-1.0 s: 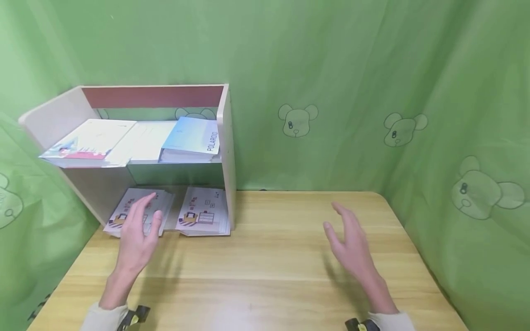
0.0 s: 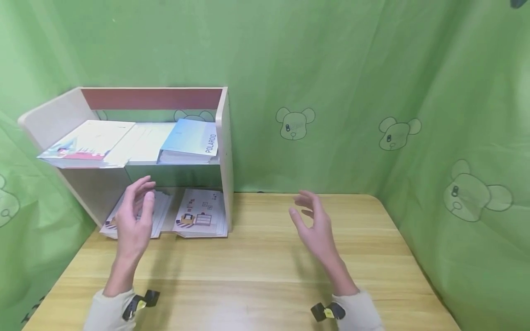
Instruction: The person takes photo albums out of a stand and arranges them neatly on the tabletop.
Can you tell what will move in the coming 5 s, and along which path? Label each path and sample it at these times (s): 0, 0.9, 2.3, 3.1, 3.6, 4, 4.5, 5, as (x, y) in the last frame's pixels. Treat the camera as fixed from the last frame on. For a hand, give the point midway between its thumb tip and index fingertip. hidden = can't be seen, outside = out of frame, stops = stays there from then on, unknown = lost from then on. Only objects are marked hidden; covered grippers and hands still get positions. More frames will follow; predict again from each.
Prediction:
left hand: (166, 184) (171, 170) (173, 154) (176, 148) (179, 144) (183, 146) (180, 153) (179, 162)
right hand: (308, 200) (280, 186) (239, 167) (226, 157) (225, 156) (227, 157) (227, 163) (226, 171)

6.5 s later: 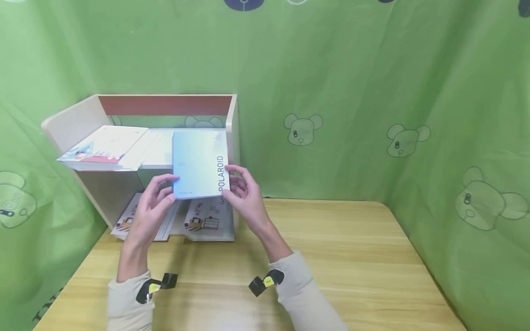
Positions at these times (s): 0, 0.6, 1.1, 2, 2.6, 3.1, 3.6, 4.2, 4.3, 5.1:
blue and white Polaroid photo album: (200, 165) (198, 173) (200, 181) (207, 185) (207, 187) (218, 187) (232, 188) (252, 188) (253, 188) (273, 186)
left hand: (190, 186) (186, 191) (189, 200) (192, 208) (192, 210) (204, 209) (219, 208) (237, 208) (240, 208) (259, 206)
right hand: (237, 179) (237, 184) (239, 193) (244, 199) (244, 201) (256, 200) (269, 202) (289, 204) (290, 204) (311, 203)

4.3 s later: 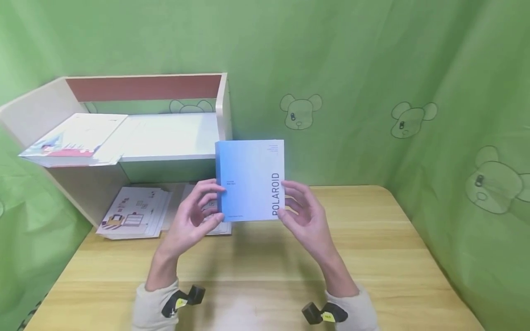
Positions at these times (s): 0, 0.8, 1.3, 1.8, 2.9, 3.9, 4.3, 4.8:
blue and white Polaroid photo album: (251, 180) (272, 178) (281, 176) (292, 175) (321, 175) (341, 177) (345, 178) (346, 177)
left hand: (236, 203) (258, 200) (268, 198) (278, 197) (306, 192) (329, 194) (334, 194) (336, 192)
right hand: (293, 197) (315, 195) (325, 194) (334, 192) (362, 191) (381, 193) stops

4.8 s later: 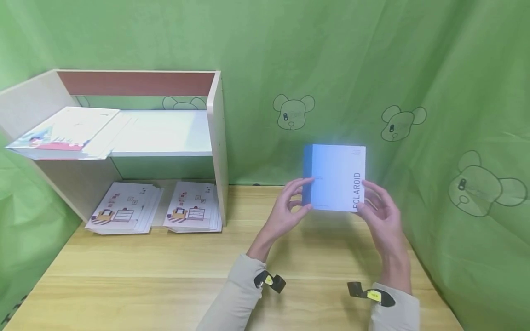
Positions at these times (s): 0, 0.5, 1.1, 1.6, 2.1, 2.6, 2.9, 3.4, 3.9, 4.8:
blue and white Polaroid photo album: (335, 177) (334, 179) (334, 183) (332, 187) (329, 190) (329, 194) (328, 197) (326, 199) (326, 200) (326, 203)
left hand: (325, 192) (325, 191) (327, 196) (326, 197) (325, 201) (326, 203) (325, 204) (324, 207) stops
right hand: (372, 193) (370, 194) (369, 196) (366, 199) (363, 201) (363, 205) (362, 206) (360, 208) (360, 208) (359, 212)

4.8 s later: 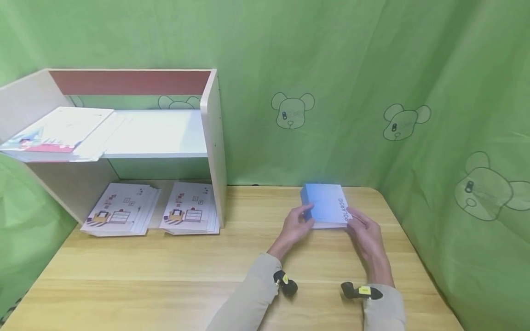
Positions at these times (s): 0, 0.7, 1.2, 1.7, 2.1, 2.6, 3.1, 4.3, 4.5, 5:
blue and white Polaroid photo album: (326, 205) (323, 210) (322, 213) (321, 214) (318, 222) stops
left hand: (326, 211) (327, 213) (326, 214) (325, 216) (323, 214) (317, 207) (305, 200) (270, 196) (264, 196) (238, 194)
right hand: (360, 213) (359, 218) (360, 217) (364, 213) (365, 210) (365, 202) (360, 199) (341, 195) (335, 195) (315, 192)

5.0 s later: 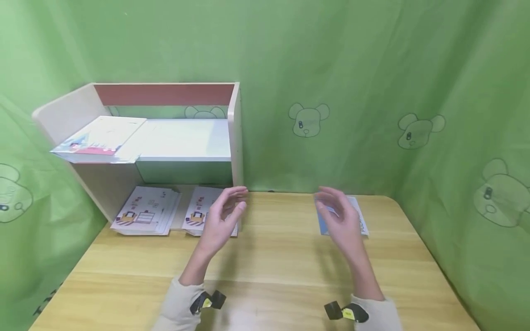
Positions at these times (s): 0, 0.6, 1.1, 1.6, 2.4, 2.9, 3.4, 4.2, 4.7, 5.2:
left hand: (259, 196) (231, 194) (208, 191) (187, 193) (145, 192) (120, 186) (101, 180) (74, 165) (74, 157) (75, 152)
right hand: (331, 196) (305, 193) (284, 194) (266, 196) (229, 194) (208, 186) (189, 181) (164, 169) (153, 158) (147, 153)

